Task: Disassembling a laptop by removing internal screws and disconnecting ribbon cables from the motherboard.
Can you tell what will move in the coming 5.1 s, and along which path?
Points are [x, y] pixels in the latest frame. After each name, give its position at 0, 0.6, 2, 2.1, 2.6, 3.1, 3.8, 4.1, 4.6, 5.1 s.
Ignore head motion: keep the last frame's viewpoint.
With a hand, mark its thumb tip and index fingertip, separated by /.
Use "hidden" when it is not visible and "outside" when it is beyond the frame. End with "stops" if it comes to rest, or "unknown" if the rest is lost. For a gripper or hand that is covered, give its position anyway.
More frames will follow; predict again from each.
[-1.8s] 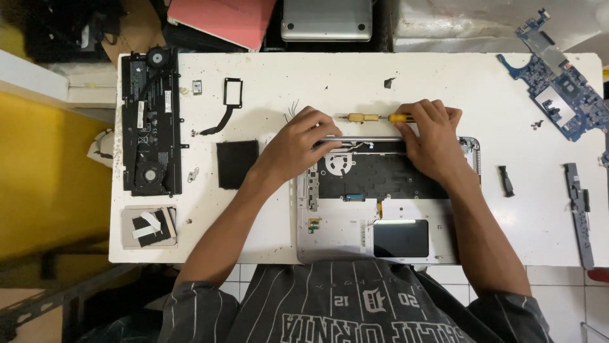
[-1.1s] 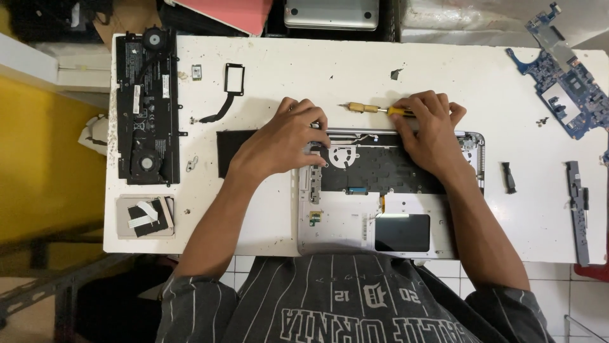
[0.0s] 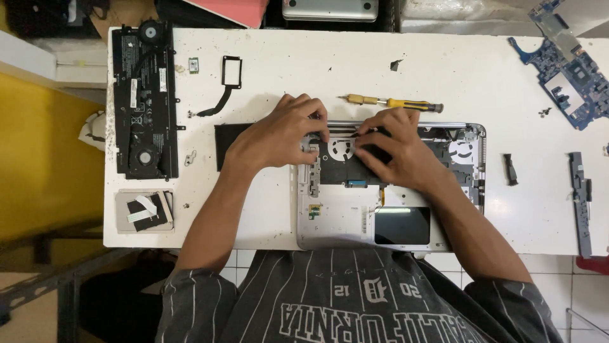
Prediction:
small blue circuit board with white ribbon cable: hidden [317, 135] [315, 134] [315, 134] [315, 134] [323, 133] [327, 122] [340, 122] [349, 122] [349, 124]
left hand: [315, 155]/[319, 145] [308, 139]/[309, 133] [307, 141]/[310, 130] [310, 141]/[311, 130] [319, 134]/[318, 132] [324, 141]/[327, 135] [324, 123]/[321, 118] [331, 132]/[330, 129] [341, 127]/[347, 120] [342, 125]/[345, 123]
right hand: [354, 152]/[357, 147] [341, 138]/[346, 134] [352, 138]/[348, 138] [355, 135]/[352, 135] [358, 142]/[361, 139] [365, 125]/[360, 123] [380, 122]/[368, 121] [368, 127]/[354, 118] [357, 126]/[351, 128] [371, 117]/[357, 128]

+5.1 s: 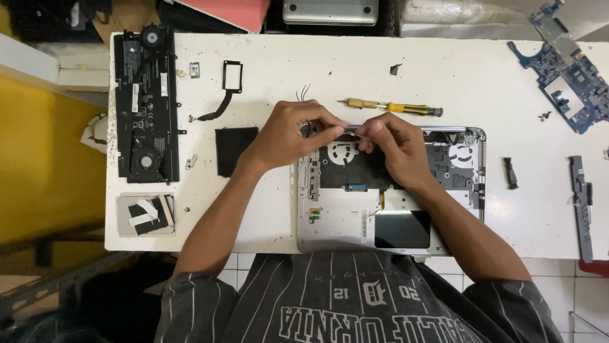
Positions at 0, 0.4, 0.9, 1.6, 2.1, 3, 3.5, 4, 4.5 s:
small blue circuit board with white ribbon cable: [350, 130] [354, 129] [367, 159] [338, 169] [280, 136] [280, 79] [285, 81] [290, 83] [298, 88]
small black brush: [511, 172] [511, 172] [471, 149] [427, 123] [339, 134] [293, 127] [298, 133] [302, 137] [305, 136]
left hand: [343, 131]/[346, 129] [358, 141]/[364, 121] [367, 167]/[377, 155] [342, 177]/[348, 162] [283, 142]/[286, 124] [289, 85]/[286, 71] [295, 86]/[291, 73] [301, 88]/[295, 75] [307, 94]/[301, 79]
right hand: [372, 123]/[358, 133] [364, 135]/[365, 124] [438, 144]/[437, 129] [426, 124]/[432, 122] [335, 145]/[344, 121] [299, 127]/[297, 122] [303, 132]/[305, 129] [307, 141]/[309, 141] [306, 139]/[304, 135]

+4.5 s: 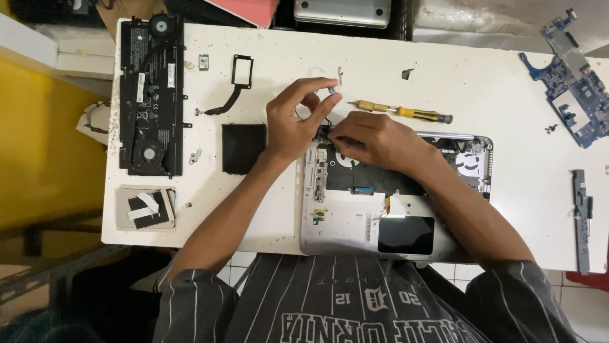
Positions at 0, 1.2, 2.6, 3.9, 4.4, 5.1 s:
small blue circuit board with white ribbon cable: [332, 90] [337, 96] [323, 92] [318, 83] stops
left hand: [341, 97]/[336, 81] [342, 105]/[343, 89] [330, 97]/[327, 85] [322, 86]/[317, 81] stops

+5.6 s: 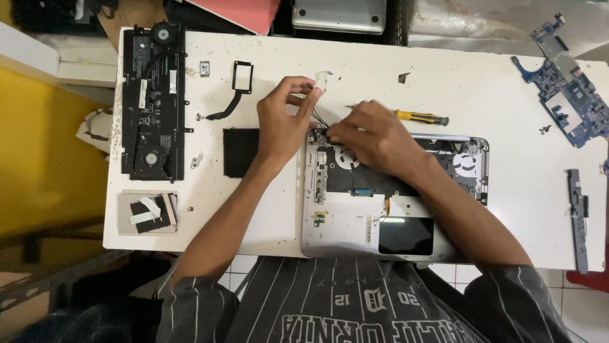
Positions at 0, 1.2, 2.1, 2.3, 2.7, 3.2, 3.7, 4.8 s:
right hand: [333, 134]/[327, 132] [332, 131]/[329, 135] [328, 147]/[325, 143] [328, 139]/[326, 135] [325, 136]/[324, 134] [328, 143]/[327, 141] [332, 135]/[329, 132] [335, 135]/[334, 134]

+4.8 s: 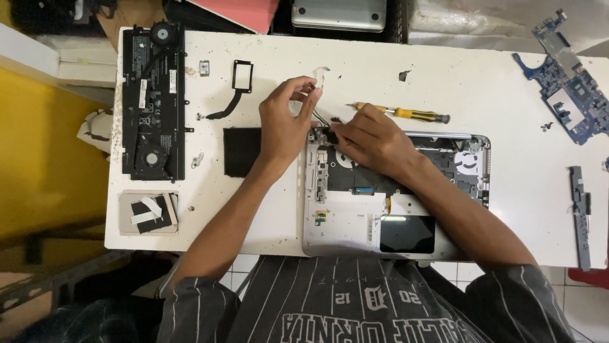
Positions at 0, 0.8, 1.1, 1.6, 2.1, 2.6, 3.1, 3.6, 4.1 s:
small blue circuit board with white ribbon cable: [316, 86] [316, 86] [316, 86] [318, 83] [319, 83] [324, 87] [323, 86] [323, 86] [356, 117]
small black brush: [335, 136] [338, 152] [342, 146] [345, 145] [350, 124] [328, 155] [340, 152] [399, 103] hidden
left hand: [319, 90]/[315, 82] [320, 91]/[315, 82] [322, 89]/[316, 80] [321, 88]/[318, 79] [323, 90]/[326, 73] [329, 92]/[330, 74] [329, 91]/[327, 72] [330, 92]/[330, 74] [362, 126]/[368, 107]
right hand: [335, 133]/[333, 132] [322, 150]/[324, 150] [327, 150]/[328, 147] [326, 147]/[328, 142] [346, 129]/[341, 121] [318, 158]/[314, 152] [325, 151]/[324, 147] [393, 112]/[393, 100] [448, 92]/[447, 91]

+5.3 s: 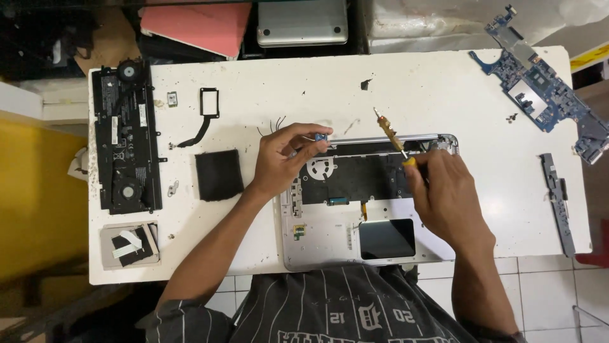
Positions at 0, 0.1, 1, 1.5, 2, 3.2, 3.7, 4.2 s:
open silver laptop chassis: [373, 202] [373, 202] [372, 202] [359, 172] [339, 134] stops
small blue circuit board with white ribbon cable: [321, 137] [325, 140] [333, 145] [321, 136] [307, 124] [338, 149] [347, 156] [341, 162]
yellow and black screwdriver: [406, 160] [402, 164] [407, 246] [378, 199] [360, 152] [455, 175] [450, 189] [450, 189]
left hand: [325, 146]/[329, 130] [327, 149]/[330, 134] [337, 155]/[338, 140] [326, 141]/[326, 127] [313, 127]/[311, 114] [342, 160]/[344, 142] [354, 165]/[356, 150] [347, 170]/[343, 161]
right hand: [407, 168]/[413, 167] [403, 175]/[409, 171] [410, 254]/[394, 255] [385, 205]/[368, 212] [368, 156]/[351, 163] [460, 180]/[472, 178] [360, 170]/[352, 164] [353, 162]/[349, 161]

